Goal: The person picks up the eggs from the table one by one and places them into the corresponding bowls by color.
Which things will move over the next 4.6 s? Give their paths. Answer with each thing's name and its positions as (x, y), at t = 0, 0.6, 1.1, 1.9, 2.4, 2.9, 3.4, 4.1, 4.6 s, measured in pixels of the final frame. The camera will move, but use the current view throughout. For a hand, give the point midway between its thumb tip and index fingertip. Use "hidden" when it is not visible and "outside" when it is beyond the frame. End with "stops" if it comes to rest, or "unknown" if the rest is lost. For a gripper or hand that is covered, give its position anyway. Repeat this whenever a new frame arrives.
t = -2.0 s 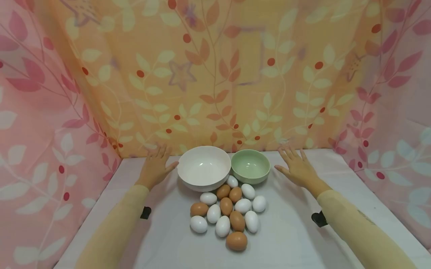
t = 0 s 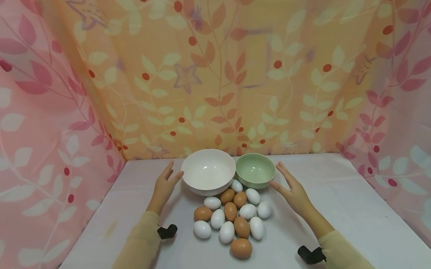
left hand: (176, 166) (179, 171) (180, 173) stops
right hand: (274, 174) (276, 183) (272, 191) (268, 199) (265, 202) (263, 206) stops

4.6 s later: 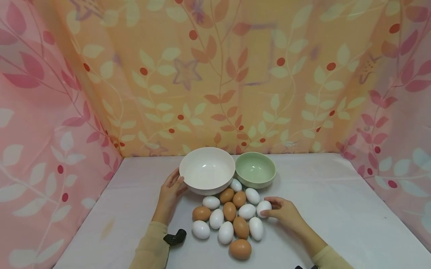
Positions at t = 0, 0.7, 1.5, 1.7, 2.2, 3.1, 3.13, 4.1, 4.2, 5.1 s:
white egg: (264, 209) (263, 198) (260, 183) (258, 180) (254, 170) (254, 165) (254, 165) (249, 165) (249, 165) (246, 167)
right hand: (262, 207) (261, 196) (258, 180) (256, 176) (253, 168) (252, 164) (252, 164) (248, 163) (247, 163) (245, 166)

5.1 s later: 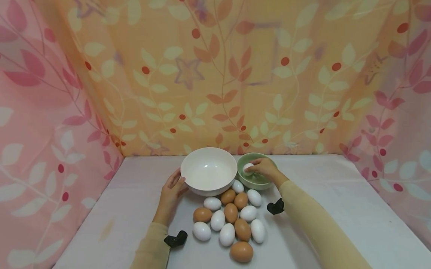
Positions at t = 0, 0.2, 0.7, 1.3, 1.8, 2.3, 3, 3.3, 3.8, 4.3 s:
right hand: (247, 167) (246, 169) (246, 171) (245, 171) (250, 164) (254, 176) (255, 195) (256, 203) (259, 212) (261, 221)

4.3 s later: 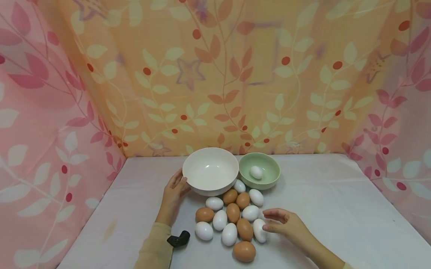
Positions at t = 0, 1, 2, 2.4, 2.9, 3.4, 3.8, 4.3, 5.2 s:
white egg: (260, 231) (260, 231) (260, 230) (261, 229) (268, 209) (268, 193) (264, 181) (262, 171) (255, 163)
right hand: (263, 221) (258, 228) (258, 232) (260, 230) (266, 209) (265, 192) (263, 180) (260, 169) (253, 162)

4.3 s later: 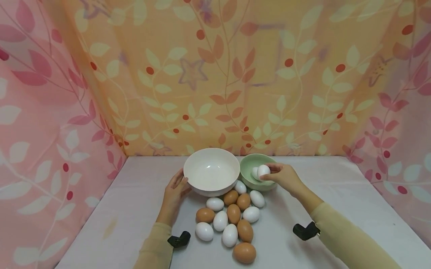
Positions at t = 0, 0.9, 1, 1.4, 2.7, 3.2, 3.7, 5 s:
white egg: (263, 173) (256, 164) (255, 164) (253, 162) (252, 168) stops
right hand: (262, 171) (255, 163) (254, 162) (252, 160) (250, 169) (249, 172) (251, 171) (263, 190)

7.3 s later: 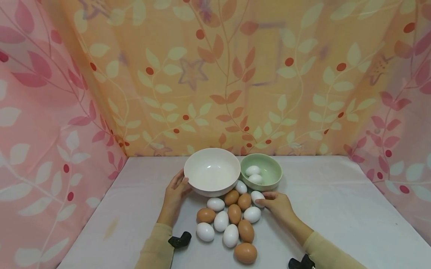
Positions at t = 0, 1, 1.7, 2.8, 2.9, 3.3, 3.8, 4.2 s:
white egg: (258, 199) (255, 186) (252, 171) (249, 167) (249, 167) (248, 168) (248, 170) (247, 174)
right hand: (258, 200) (256, 185) (254, 169) (250, 165) (250, 166) (249, 167) (248, 169) (249, 173)

